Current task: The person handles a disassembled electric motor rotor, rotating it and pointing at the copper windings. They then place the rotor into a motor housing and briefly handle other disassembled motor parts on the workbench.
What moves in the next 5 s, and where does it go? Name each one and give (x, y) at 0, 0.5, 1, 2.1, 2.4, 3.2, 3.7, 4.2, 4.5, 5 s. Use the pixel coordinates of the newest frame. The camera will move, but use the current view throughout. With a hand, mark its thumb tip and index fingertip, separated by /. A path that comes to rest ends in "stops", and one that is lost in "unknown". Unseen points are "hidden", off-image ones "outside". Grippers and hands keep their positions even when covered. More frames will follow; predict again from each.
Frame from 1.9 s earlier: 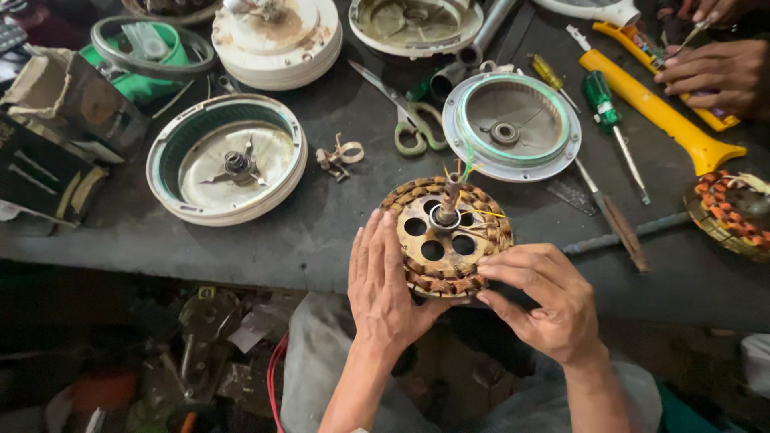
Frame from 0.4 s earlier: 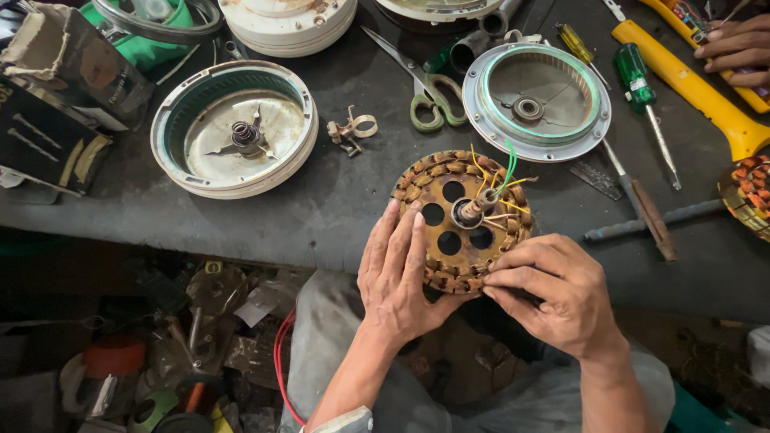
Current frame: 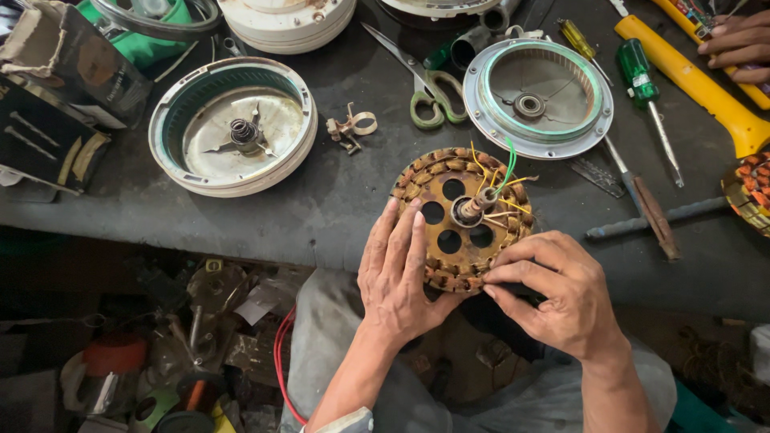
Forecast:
round motor rotor with copper windings and green and yellow wires: (462, 220) (461, 217) (462, 213) (455, 192) (450, 190) (415, 191) (418, 202) (416, 212) (417, 213) (421, 220)
left hand: (468, 281)/(421, 213) (469, 276)/(409, 204) (482, 267)/(405, 192) (468, 239)/(354, 141) (459, 232)/(346, 144) (411, 239)/(327, 166) (403, 251)/(322, 171) (393, 257)/(320, 175) (395, 258)/(322, 173) (402, 265)/(329, 177)
right hand: (490, 288)/(494, 276) (495, 282)/(497, 265) (493, 270)/(509, 232) (475, 235)/(498, 198) (468, 234)/(488, 198) (428, 236)/(468, 183) (442, 225)/(492, 154) (436, 237)/(490, 167) (437, 238)/(492, 167) (444, 247)/(500, 177)

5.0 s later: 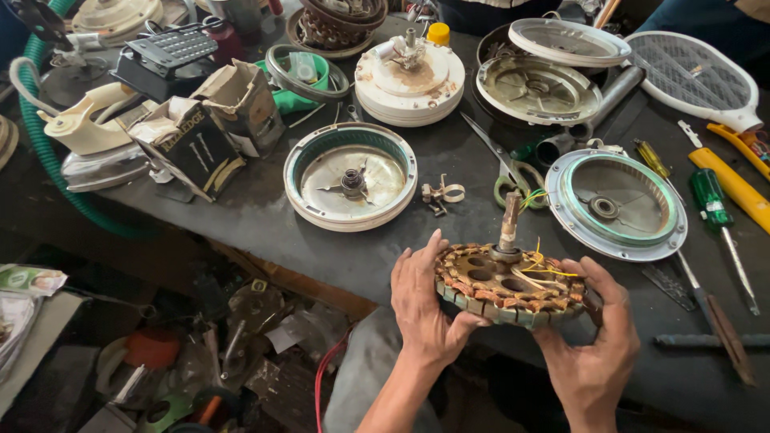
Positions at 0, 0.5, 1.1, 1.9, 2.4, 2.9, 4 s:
small yellow-handled screwdriver: (654, 161) (654, 161) (654, 161) (654, 161) (651, 157) (717, 143) (581, 336)
left hand: (490, 316)/(432, 232) (492, 317)/(433, 233) (473, 305)/(426, 230) (484, 321)/(431, 236) (485, 319)/(433, 237) (493, 319)/(436, 235) (517, 323)/(444, 233)
right hand: (525, 310)/(584, 260) (527, 320)/(582, 264) (531, 328)/(590, 278) (751, 305)/(763, 285) (664, 156)/(664, 164) (707, 162)/(733, 143) (564, 341)/(591, 323)

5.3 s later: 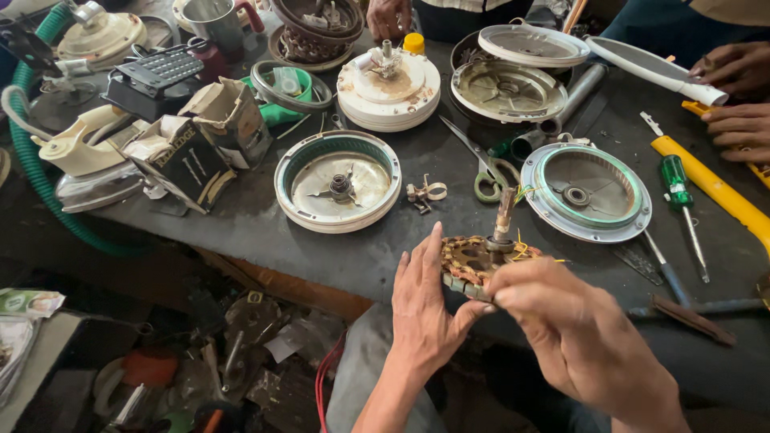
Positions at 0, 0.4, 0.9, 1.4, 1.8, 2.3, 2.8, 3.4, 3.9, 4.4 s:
round motor rotor with copper windings and green and yellow wires: (496, 263) (501, 263) (499, 269) (506, 273) (501, 270) (498, 270) (495, 276) (496, 282) (499, 287) (503, 288)
small yellow-handled screwdriver: hidden (500, 292) (620, 277) (730, 263) (719, 253) (643, 225) (670, 208) stops
left hand: (496, 307)/(431, 225) (493, 302)/(439, 226) (494, 303)/(442, 231) (489, 306)/(437, 235) (475, 303)/(430, 238) (472, 305)/(429, 239) (478, 312)/(429, 243) (471, 315)/(427, 243) (466, 316)/(429, 241) (476, 323)/(434, 246)
right hand: (504, 314)/(506, 287) (499, 320)/(488, 294) (511, 326)/(521, 305) (708, 264)/(703, 253) (713, 264)/(698, 253) (651, 244)/(661, 198) (541, 307)/(528, 256) (553, 318)/(539, 254) (557, 328)/(540, 265) (569, 330)/(543, 268)

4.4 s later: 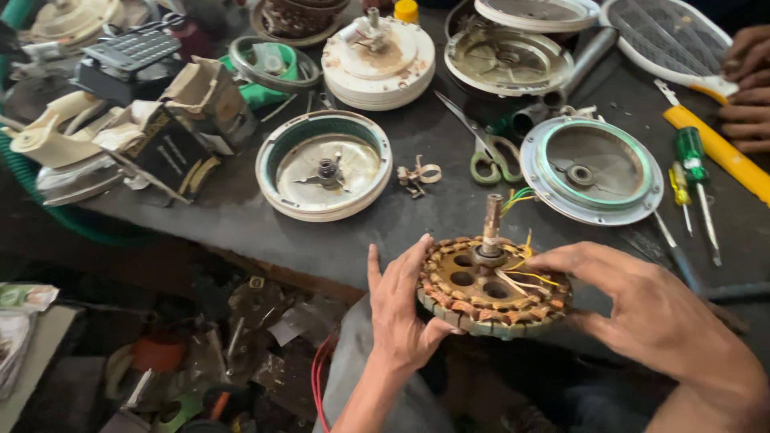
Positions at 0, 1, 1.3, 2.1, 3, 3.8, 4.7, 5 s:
round motor rotor with copper windings and green and yellow wires: (493, 284) (497, 297) (493, 253) stops
left hand: (464, 323)/(422, 238) (474, 335)/(431, 257) (487, 319)/(431, 248) (487, 318)/(427, 244) (485, 311)/(425, 244) stops
right hand: (566, 326)/(539, 260) (498, 256)/(501, 236) (502, 238)/(507, 220) (527, 295)/(531, 268) (506, 300)/(512, 285) (538, 313)/(537, 286) (533, 305)/(536, 291) (542, 304)/(544, 292)

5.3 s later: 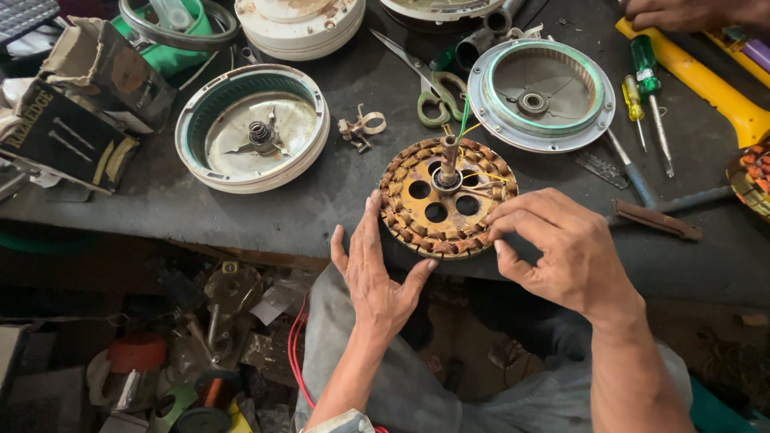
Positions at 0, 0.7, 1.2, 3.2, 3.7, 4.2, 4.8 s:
right hand: (495, 243)/(501, 234) (542, 208)/(543, 194) (534, 215)/(537, 201) (547, 199)/(539, 182) (550, 209)/(544, 188) (559, 206)/(552, 184) (542, 194)/(535, 169)

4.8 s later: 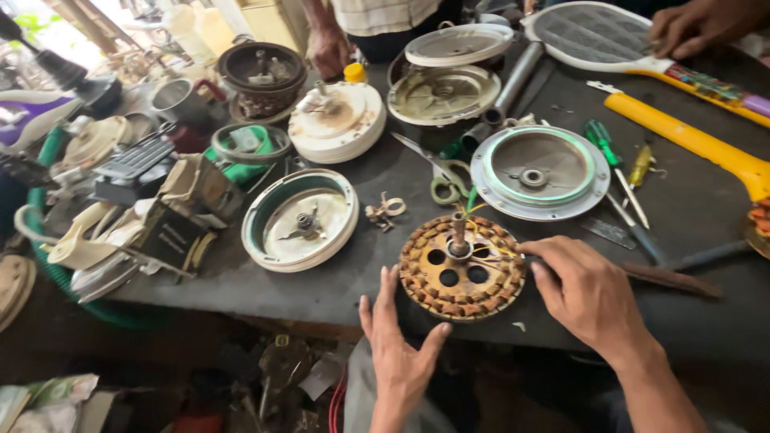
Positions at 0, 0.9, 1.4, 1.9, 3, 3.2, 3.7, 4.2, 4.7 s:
left hand: (447, 327)/(386, 272) (450, 328)/(387, 274) (446, 330)/(387, 275) (445, 328)/(388, 275) (442, 327)/(388, 271) (442, 327)/(387, 271) (445, 327)/(387, 272) (449, 317)/(380, 265) (435, 314)/(385, 259)
right hand: (536, 266)/(527, 244) (534, 269)/(526, 248) (536, 267)/(526, 249) (535, 266)/(524, 249) (532, 264)/(520, 247) (532, 263)/(521, 246) (542, 263)/(534, 249) (535, 279)/(531, 257) (517, 302)/(505, 281)

